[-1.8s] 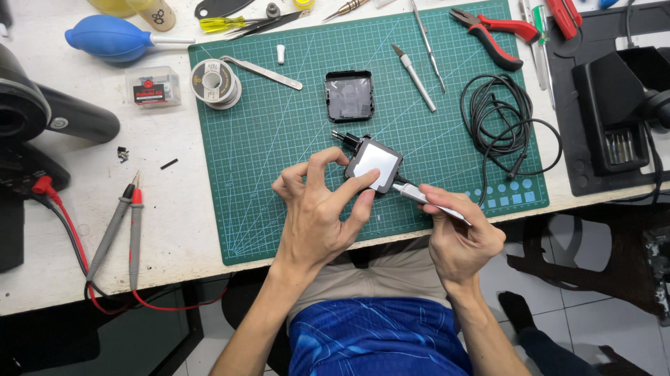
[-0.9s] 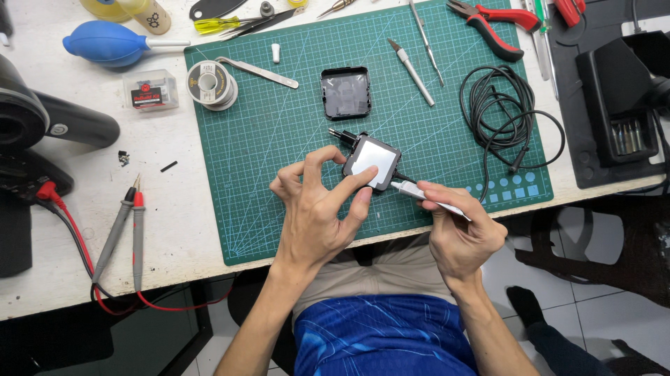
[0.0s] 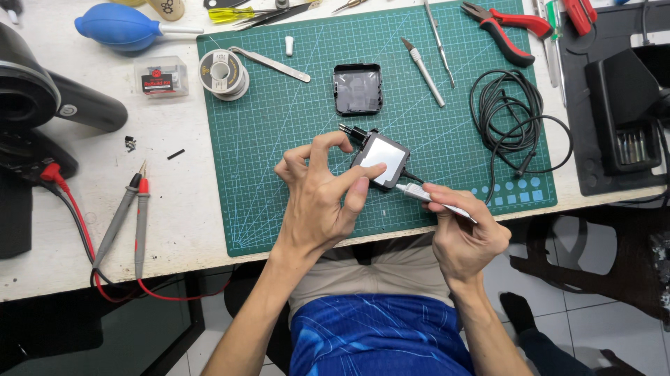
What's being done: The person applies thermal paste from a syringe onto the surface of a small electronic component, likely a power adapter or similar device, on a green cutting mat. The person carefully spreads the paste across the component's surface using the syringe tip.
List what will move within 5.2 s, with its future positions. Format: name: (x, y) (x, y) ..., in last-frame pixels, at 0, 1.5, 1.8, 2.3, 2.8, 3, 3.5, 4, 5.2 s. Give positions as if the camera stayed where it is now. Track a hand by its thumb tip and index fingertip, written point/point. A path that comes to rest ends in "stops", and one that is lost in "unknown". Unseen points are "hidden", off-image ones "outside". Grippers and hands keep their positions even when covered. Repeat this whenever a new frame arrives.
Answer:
white paste tube: (435, 202) (430, 205) (429, 205) (428, 206) (425, 206) (437, 207) (497, 204) (489, 189) (441, 186)
opened black power adapter with cable: (382, 161) (381, 161) (382, 160) (382, 160) (381, 160) (381, 161) (381, 160) (384, 161) (396, 142)
left hand: (366, 185)/(379, 176) (343, 162)/(373, 173) (345, 159)/(375, 173) (346, 158)/(374, 171) (347, 158)/(374, 171) (349, 159)/(376, 172) (359, 199)/(379, 164) (361, 187)/(390, 163) (361, 192)/(363, 145)
right hand: (434, 190)/(431, 201) (427, 195)/(425, 206) (425, 195)/(425, 206) (424, 194)/(423, 206) (421, 195)/(419, 206) (433, 201)/(434, 207) (518, 202)/(503, 192) (504, 190)/(489, 184) (439, 187)/(448, 179)

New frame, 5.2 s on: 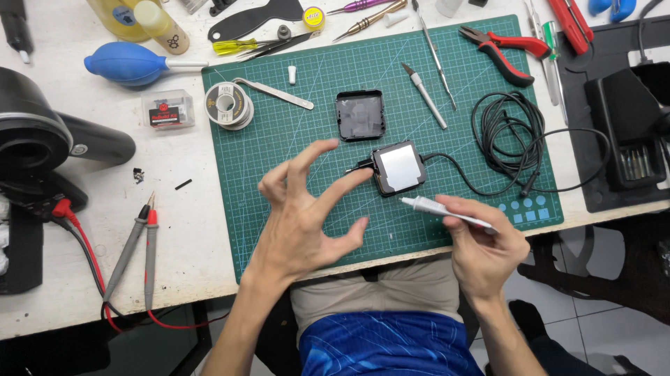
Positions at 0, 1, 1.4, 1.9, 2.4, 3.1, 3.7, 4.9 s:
white paste tube: (446, 212) (430, 217) (434, 217) (436, 217) (439, 216) (439, 214) (445, 214) (452, 212)
left hand: (366, 220)/(366, 175) (332, 225)/(325, 189) stops
right hand: (444, 213)/(453, 206) (426, 209)/(430, 212) (441, 207)/(432, 211) (443, 206)/(434, 212) (446, 205)/(436, 212) (444, 204)/(439, 211) (456, 205)/(445, 208) (462, 204)/(452, 207)

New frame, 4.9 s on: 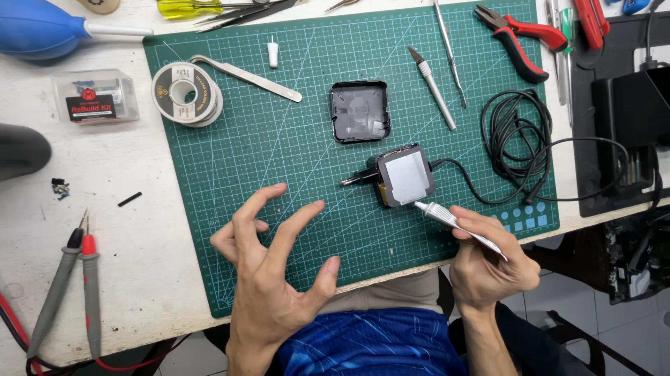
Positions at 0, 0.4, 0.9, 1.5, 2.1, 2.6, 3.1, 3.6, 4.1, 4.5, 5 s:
white paste tube: (461, 227) (464, 226) (471, 223) (475, 222) (475, 223) (463, 224) (454, 228) (535, 234) (530, 229) (531, 213) (541, 157)
left hand: (337, 257)/(323, 208) (338, 257)/(323, 208) (337, 256)/(323, 209) (339, 257)/(324, 209) (338, 256)/(324, 209) (338, 257)/(324, 209) (340, 259)/(325, 209) (352, 258)/(339, 203) (515, 173)/(429, 115) (542, 168)/(403, 121) (469, 237)/(375, 174)
right hand: (471, 216)/(462, 222) (473, 213)/(464, 221) (476, 210)/(472, 217) (481, 209)/(477, 216) (478, 209)/(475, 218) (467, 213)/(463, 220) (457, 217)/(454, 226) (563, 237)/(543, 231) (552, 235)/(535, 218) (555, 218)/(531, 197) (572, 158)/(532, 137)

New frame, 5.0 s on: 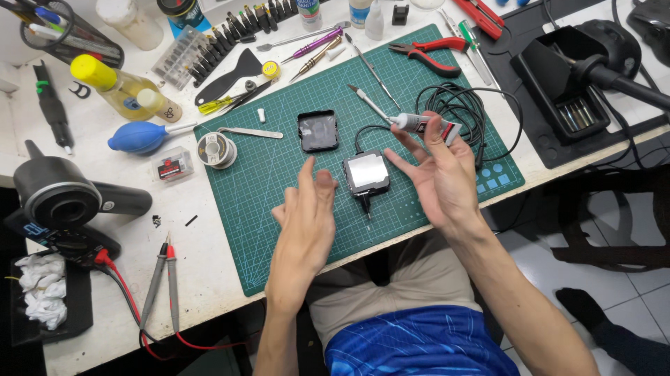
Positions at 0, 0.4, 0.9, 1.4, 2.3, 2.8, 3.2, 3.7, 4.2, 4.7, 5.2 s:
white paste tube: (426, 126) (450, 153) (453, 162) (425, 191) (401, 194) (401, 195) (400, 197) (403, 197) (405, 197) (410, 197) (412, 197)
left hand: (318, 167)/(311, 166) (293, 232)/(293, 185) (316, 226)/(292, 181) (315, 210)/(307, 193) (304, 202)/(304, 189) stops
right hand: (437, 119)/(421, 117) (464, 146)/(449, 141) (462, 158)/(450, 152) (412, 194)/(422, 182) (389, 191)/(394, 194) (389, 190)/(394, 195) (391, 191)/(392, 199) (393, 192)/(395, 201) (395, 191)/(398, 200) (399, 190)/(402, 199) (403, 188)/(404, 198)

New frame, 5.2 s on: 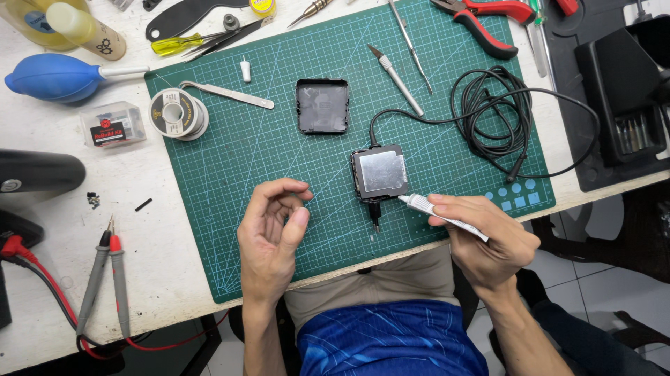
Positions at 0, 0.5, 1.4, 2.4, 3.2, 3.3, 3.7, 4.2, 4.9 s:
white paste tube: (443, 215) (447, 214) (452, 212) (454, 210) (457, 206) (456, 205) (457, 203) (458, 209) (451, 214)
right hand: (431, 202)/(432, 214) (434, 200)/(436, 215) (442, 198)/(441, 212) (452, 199)/(450, 206) (456, 196)/(453, 201) (455, 196)/(453, 200) (456, 193)/(455, 198) (458, 198)/(455, 205) (444, 201)/(443, 213)

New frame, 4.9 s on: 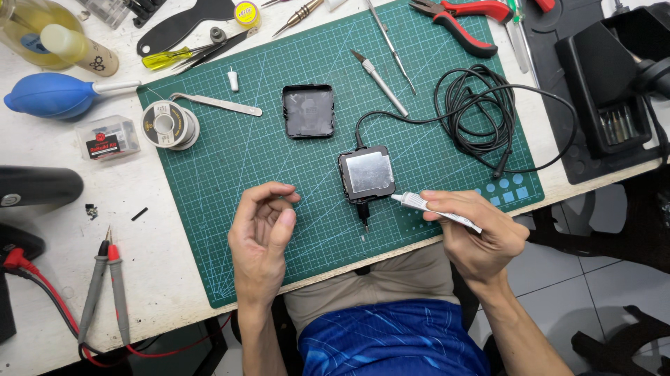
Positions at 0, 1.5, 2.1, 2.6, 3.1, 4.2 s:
white paste tube: (437, 210) (419, 213) (439, 210) (442, 204) (443, 198) (444, 185)
right hand: (430, 198)/(429, 209) (410, 201)/(410, 214) (427, 196)/(429, 208) (431, 193)/(433, 204) (440, 190)/(439, 193) (437, 180)/(442, 178)

